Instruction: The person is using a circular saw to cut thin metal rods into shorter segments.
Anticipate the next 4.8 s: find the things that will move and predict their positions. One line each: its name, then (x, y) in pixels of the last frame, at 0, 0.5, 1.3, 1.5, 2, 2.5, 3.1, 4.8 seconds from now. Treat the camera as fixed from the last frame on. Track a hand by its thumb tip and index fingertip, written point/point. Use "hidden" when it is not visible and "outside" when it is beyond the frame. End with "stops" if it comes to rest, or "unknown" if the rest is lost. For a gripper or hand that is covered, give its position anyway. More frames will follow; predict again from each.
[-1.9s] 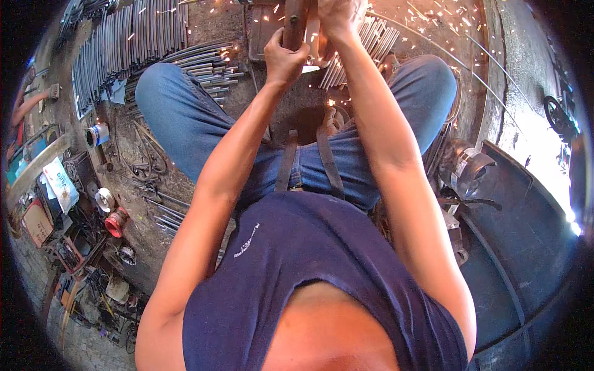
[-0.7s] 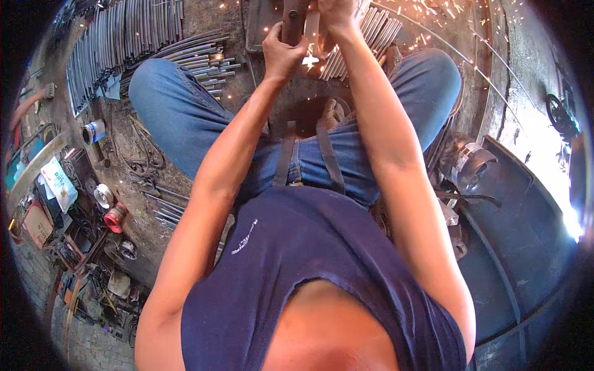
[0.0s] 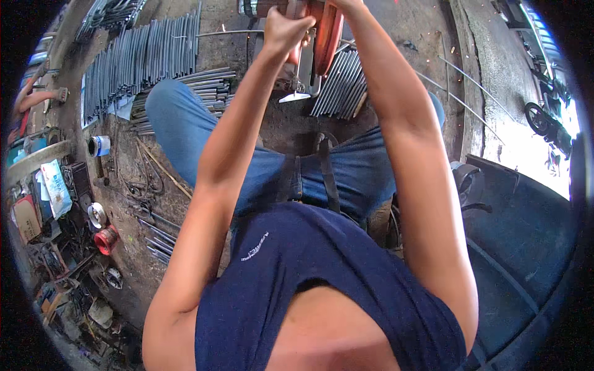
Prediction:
red circular chop saw: (314, 30) (313, 16) (317, 1) stops
short thin metal rod: (232, 32) (232, 32) (232, 32) (232, 32) (232, 32) (232, 32) (232, 32) (524, 88)
left hand: (309, 19)/(288, 9) (310, 34)/(292, 18) outside (240, 10)/(234, 3) (234, 13)/(226, 6) (232, 10)/(224, 3) (175, 13)/(174, 11) outside
right hand: outside (333, 12)/(341, 6) (308, 92)/(303, 94) (297, 95)/(293, 98) (280, 106)/(284, 100) (257, 116)/(258, 117) (234, 78)/(232, 80) (520, 74)/(517, 74)

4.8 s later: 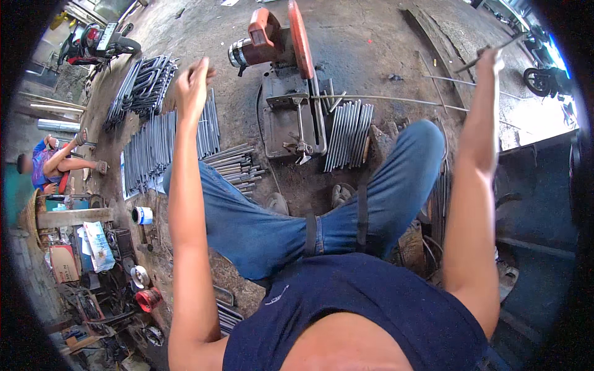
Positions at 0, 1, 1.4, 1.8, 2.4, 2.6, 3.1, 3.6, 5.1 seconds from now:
short thin metal rod: (490, 53) (372, 124) (368, 121) (361, 117) (373, 110) (375, 104) (378, 97) (377, 104) (371, 112)
left hand: (205, 61)/(207, 63) (263, 19)/(257, 23) (264, 16)/(263, 20) (262, 18)/(258, 22) stops
right hand: (483, 43)/(483, 46) (372, 138)/(373, 144) (361, 129)/(363, 134) (354, 126)/(356, 132) (363, 120)/(368, 124) (366, 114)/(372, 117) (372, 108)/(373, 108) (363, 112)/(369, 115) (362, 127)/(362, 126)

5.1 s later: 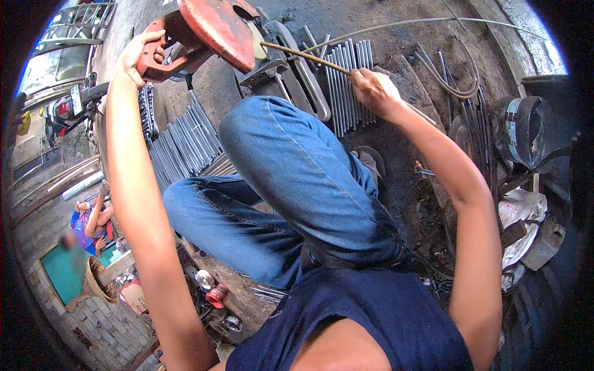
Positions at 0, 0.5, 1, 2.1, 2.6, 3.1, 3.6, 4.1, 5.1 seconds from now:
red circular chop saw: (206, 36) (206, 38) (206, 39) (208, 40) (208, 41) stops
short thin metal rod: (353, 74) (354, 69) (350, 76) (332, 94) (386, 58) (401, 102) (388, 122) (377, 119) (333, 79)
right hand: (357, 81)/(358, 79) (360, 76)/(357, 73) (349, 81)/(356, 81) (327, 89)/(333, 105) (385, 47)/(377, 51) (392, 97)/(390, 101) (384, 125)/(385, 122) (375, 121)/(376, 123) (324, 77)/(336, 86)

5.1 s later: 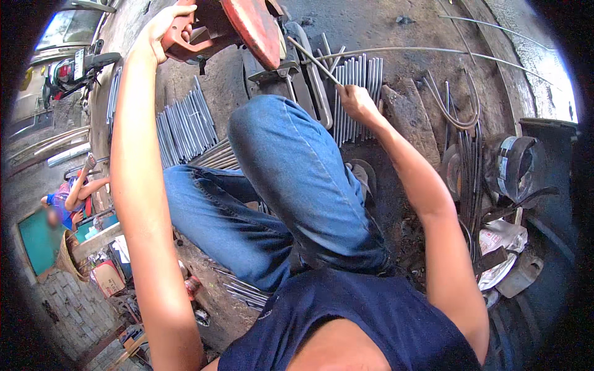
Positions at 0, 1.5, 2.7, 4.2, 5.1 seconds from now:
short thin metal rod: (343, 90) (347, 83) (345, 102) (352, 81) (358, 81)
right hand: (336, 86)/(345, 97) (345, 91)/(346, 91) (325, 84)/(336, 106) (348, 84)/(351, 82) (353, 82)/(354, 82)

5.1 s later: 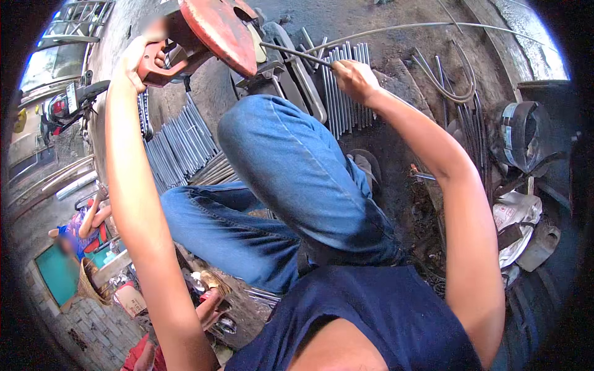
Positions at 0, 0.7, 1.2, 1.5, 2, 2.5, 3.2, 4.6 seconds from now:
short thin metal rod: (343, 70) (352, 64) (360, 46) (361, 46) (359, 78) (355, 78) (344, 76) (439, 145)
left hand: (163, 32)/(162, 41) (164, 32)/(162, 41) (163, 31)/(163, 39) (163, 31)/(162, 40) (164, 31)/(165, 38) (167, 32)/(167, 38) (165, 33)/(165, 40) (168, 18)/(170, 19)
right hand: (338, 72)/(340, 72) (346, 67)/(343, 63) (349, 47)/(343, 44) (348, 47)/(344, 45) (357, 78)/(358, 76) (352, 78)/(353, 79) (327, 71)/(337, 78) (431, 145)/(436, 143)

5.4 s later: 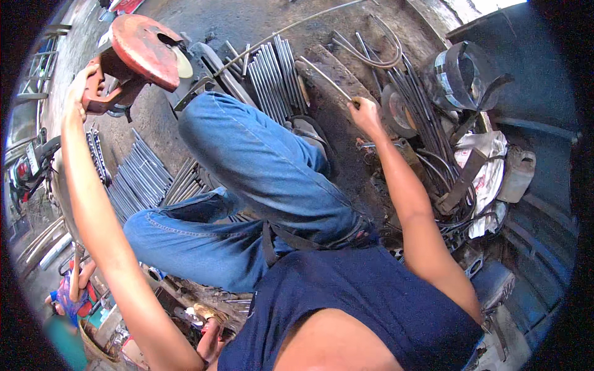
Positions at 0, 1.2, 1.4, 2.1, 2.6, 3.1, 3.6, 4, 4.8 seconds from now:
red circular chop saw: (137, 58) (133, 55) (131, 56) (129, 59) (134, 57) (134, 58) (136, 62) (132, 71) (128, 81)
short thin metal rod: (357, 105) (400, 107) (417, 103) (381, 92) (370, 92) (364, 85) (362, 81) stops
left hand: (95, 65)/(99, 71) (85, 59)/(89, 64) (82, 62)/(87, 67) (79, 66)/(85, 74) (84, 61)/(90, 68) (89, 57)/(94, 64) (86, 67)/(95, 76) (88, 85)/(94, 89) (79, 128)/(70, 103)
right hand: (349, 103)/(354, 100) (395, 104)/(401, 103) (418, 104)/(422, 101) (372, 87)/(377, 89) (368, 92)/(369, 92) (361, 87)/(362, 84) (360, 81)/(362, 80) (363, 45)/(365, 45) (378, 29)/(381, 28)

